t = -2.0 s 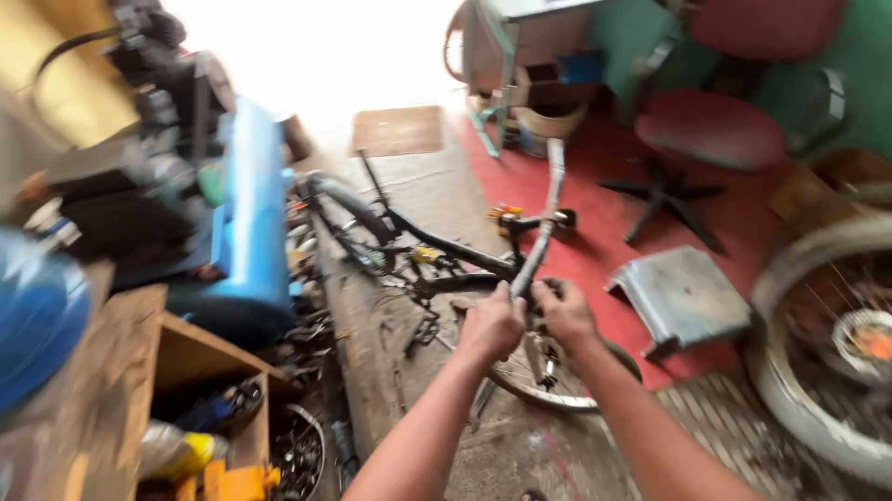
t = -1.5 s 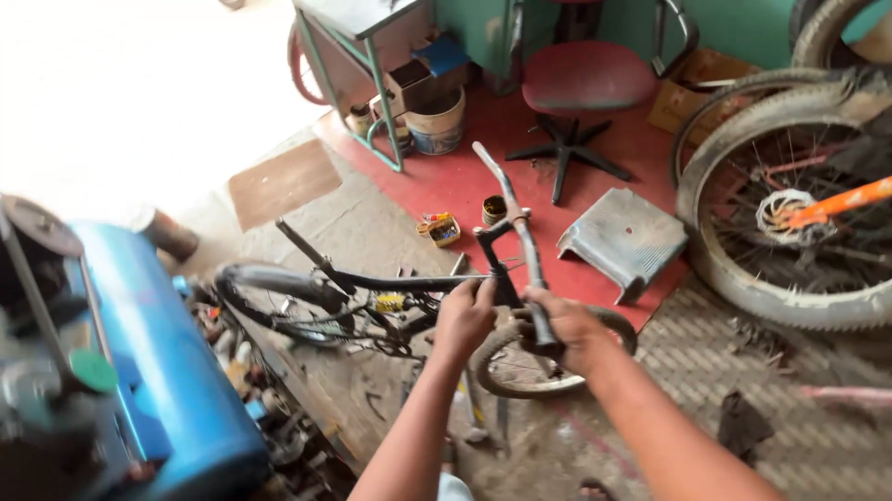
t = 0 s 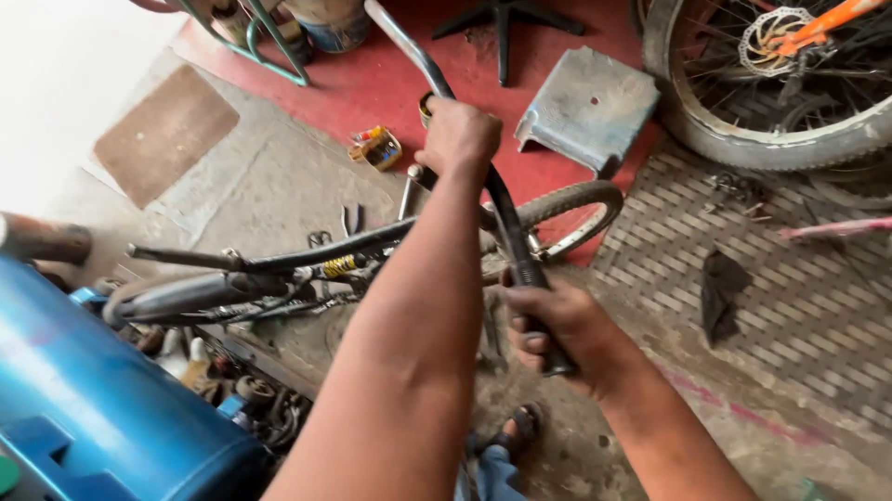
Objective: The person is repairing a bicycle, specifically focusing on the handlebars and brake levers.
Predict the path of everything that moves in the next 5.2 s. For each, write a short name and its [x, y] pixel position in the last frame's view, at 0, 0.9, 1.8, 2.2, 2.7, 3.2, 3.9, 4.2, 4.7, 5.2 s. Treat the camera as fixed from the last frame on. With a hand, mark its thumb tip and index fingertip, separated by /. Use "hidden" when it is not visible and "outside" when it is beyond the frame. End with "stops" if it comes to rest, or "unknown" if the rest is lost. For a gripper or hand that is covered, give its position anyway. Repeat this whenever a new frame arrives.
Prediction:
black bicycle with yellow spring: [365, 256] [355, 256] [365, 245] [355, 239] [361, 244] [360, 239] [362, 241] [357, 247] [369, 237] [370, 234]
black rubber handlebar grip: [541, 320] [540, 320] [541, 320] [535, 325] [529, 297] [538, 285] [547, 307] [537, 281] [560, 297] [572, 293]
left hand: [481, 125]/[445, 115] [468, 119]/[432, 113] [470, 105]/[432, 99] [477, 99]/[437, 95] [471, 105]/[434, 102] [478, 106]/[448, 99] [485, 91]/[456, 87] [479, 97]/[453, 91] [491, 96]/[466, 90] [492, 97]/[465, 91]
right hand: [515, 285]/[496, 282] [495, 273]/[496, 282] [508, 279]/[512, 290] [553, 258]/[511, 250] [503, 256]/[504, 264] [537, 248]/[510, 251] [553, 263]/[525, 278] [507, 291]/[525, 300] [567, 257]/[528, 254] [571, 256]/[522, 263]

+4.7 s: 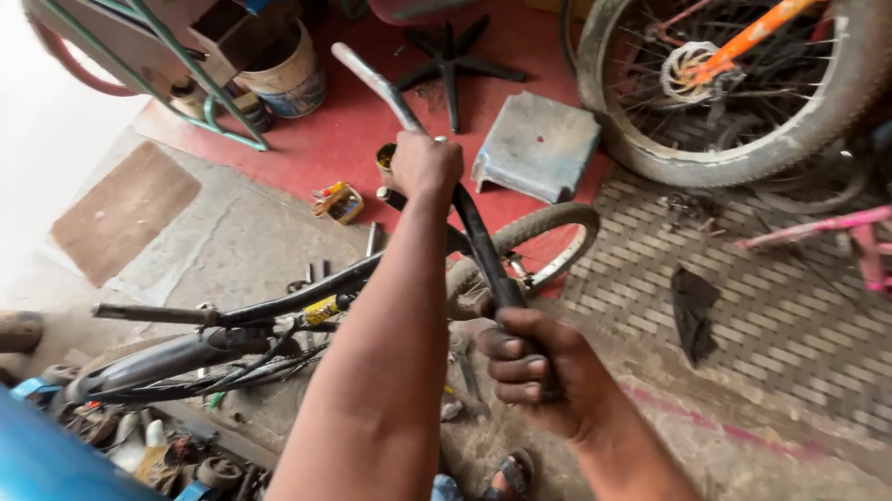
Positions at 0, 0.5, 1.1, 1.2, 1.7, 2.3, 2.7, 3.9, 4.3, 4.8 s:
black bicycle with yellow spring: [340, 295] [340, 291] [342, 296] [346, 295] [321, 309] [368, 317] [345, 347] [274, 403] [277, 379] [276, 366]
black rubber handlebar grip: [525, 342] [540, 336] [536, 339] [540, 336] [631, 473] [605, 389] hidden hidden hidden hidden
left hand: [448, 148]/[424, 144] [448, 149]/[422, 146] [444, 142]/[425, 140] [447, 141]/[427, 141] [439, 154]/[424, 153] [507, 226]/[450, 195] [542, 322]/[541, 334] [401, 411]/[374, 423] [402, 458]/[382, 471] [415, 451]/[394, 481]
right hand: [528, 301]/[489, 302] [533, 299]/[489, 309] [506, 330]/[499, 329] [526, 324]/[486, 315] outside/[647, 423] [629, 412]/[654, 376] unknown

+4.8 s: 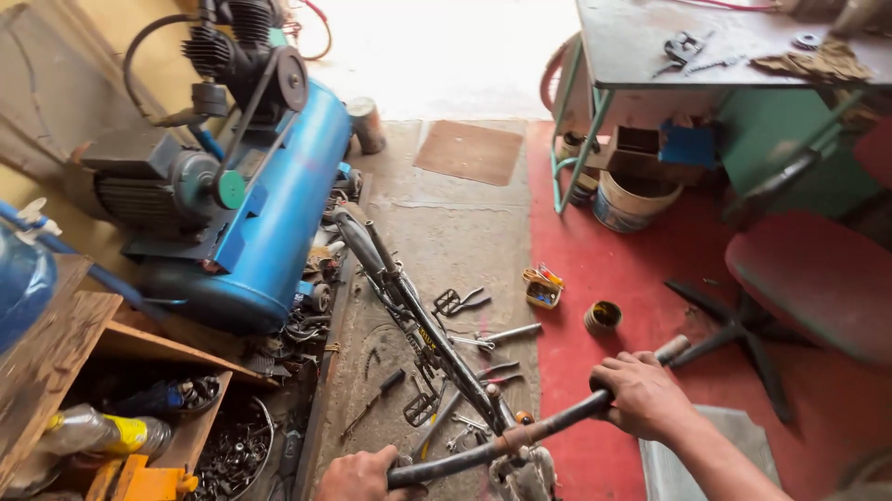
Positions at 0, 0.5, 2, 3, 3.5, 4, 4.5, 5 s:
black bicycle with yellow spring: [439, 355] [479, 362] [522, 315] [476, 206] [486, 167] [487, 170] [483, 143] [469, 135]
left hand: [415, 490]/[393, 476] [391, 474]/[394, 463] [419, 399]/[422, 398] [385, 248]/[381, 233] [488, 234]/[458, 197] [479, 223]/[462, 202] [481, 188]/[474, 169] [475, 185]/[468, 165]
right hand: [591, 409]/[591, 384] [602, 377]/[611, 366] [637, 353]/[641, 346] [548, 235]/[558, 227] [549, 217]/[548, 218] [564, 193]/[576, 194] [566, 167]/[578, 168] [641, 114]/[662, 102]

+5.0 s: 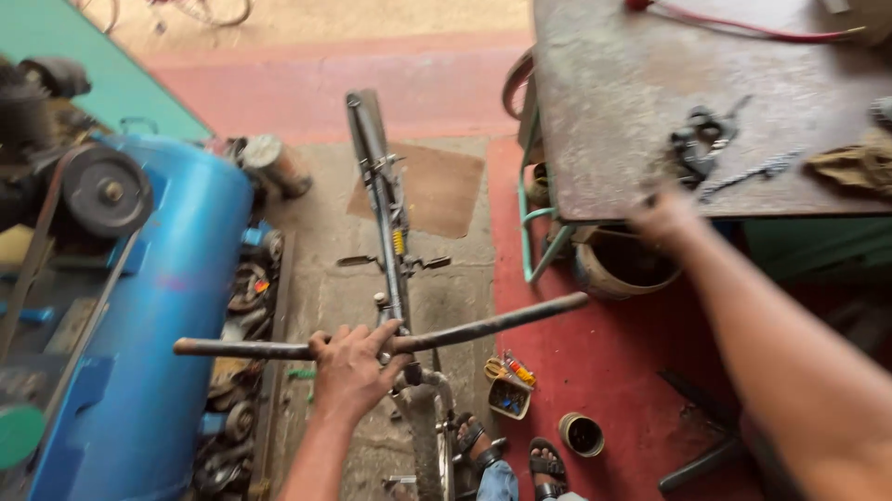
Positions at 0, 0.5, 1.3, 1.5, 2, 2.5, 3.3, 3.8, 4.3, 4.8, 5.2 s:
black bicycle with yellow spring: [396, 278] [404, 269] [433, 261] [426, 263] [430, 263] [440, 272] [406, 261] [403, 260] [402, 259] [398, 258] [407, 255]
black brake lever: [689, 161] [712, 157] [566, 264] [521, 278] [441, 273] [250, 336] [247, 304] [240, 292] [224, 276] [221, 279] [222, 302]
left hand: [409, 357]/[398, 321] [401, 360]/[392, 320] [488, 330]/[448, 298] [495, 318]/[454, 286] [448, 286]/[443, 291] [286, 331]/[280, 326] [249, 296]/[262, 299] [215, 291]/[254, 294] [213, 265]/[251, 273] [196, 265]/[244, 275] [202, 294]/[238, 295]
right hand: [620, 207]/[645, 186] [689, 162]/[726, 122] [564, 232]/[555, 237] [518, 245]/[506, 256] [479, 289]/[487, 271] [456, 353]/[448, 301] [393, 322]/[387, 299] [385, 319]/[380, 296] [384, 322]/[380, 299] [384, 326]/[380, 305] [375, 327]/[371, 306]

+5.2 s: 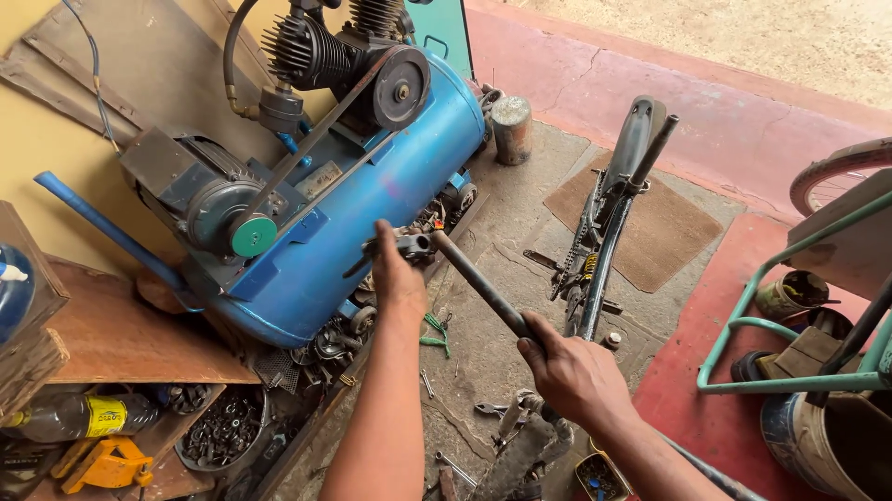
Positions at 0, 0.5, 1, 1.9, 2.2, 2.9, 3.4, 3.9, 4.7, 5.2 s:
black bicycle with yellow spring: [591, 285] [575, 265] [578, 274] [588, 293] [630, 308] [626, 295] [622, 297] [621, 306] [627, 302] [623, 307]
black brake lever: [401, 249] [515, 277] [746, 256] outside stops
grey and black brake lever: outside outside outside outside outside [828, 499] outside outside [762, 467] [764, 496]
left hand: [383, 222]/[408, 233] [522, 276]/[521, 264] [545, 323]/[523, 290] [506, 390]/[508, 384] [571, 423]/[545, 386] [601, 404]/[567, 358] [605, 404]/[567, 356] [625, 410]/[572, 361] [633, 418]/[576, 368] [652, 431]/[593, 377]
right hand: [520, 341]/[524, 313] [529, 308]/[553, 269] [718, 284]/[718, 275] outside outside [789, 466]/[786, 455] [801, 471]/[803, 422] [779, 458]/[766, 425] [749, 422]/[737, 414] [738, 465]/[737, 435]

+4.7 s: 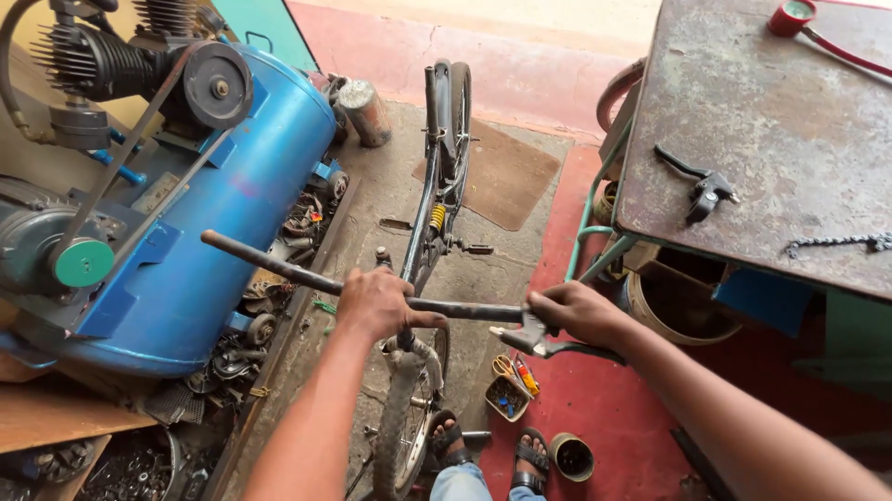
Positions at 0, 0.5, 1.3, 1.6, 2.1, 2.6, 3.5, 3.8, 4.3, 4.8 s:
black bicycle with yellow spring: [426, 244] [422, 248] [420, 246] [419, 244] [425, 249] [428, 250] [430, 259] [429, 266] stops
grey and black brake lever: [532, 337] [528, 355] [508, 350] [498, 324] [458, 335] [469, 339] [497, 348] [486, 353] [463, 330] [469, 327]
left hand: [445, 336]/[406, 314] [461, 341]/[419, 316] [456, 334]/[415, 311] [454, 333]/[417, 313] [456, 331]/[426, 322] [434, 292]/[422, 288] [467, 328]/[480, 319] [456, 319]/[475, 318] [457, 310]/[458, 307] [440, 322]/[471, 316]
right hand: [534, 312]/[533, 311] [524, 344]/[526, 324] [496, 374]/[487, 298] [497, 367]/[476, 321] [461, 365]/[452, 336] [523, 328]/[532, 342] [510, 311]/[513, 298] [502, 316]/[510, 308] [511, 304]/[515, 303] [516, 296]/[518, 290]

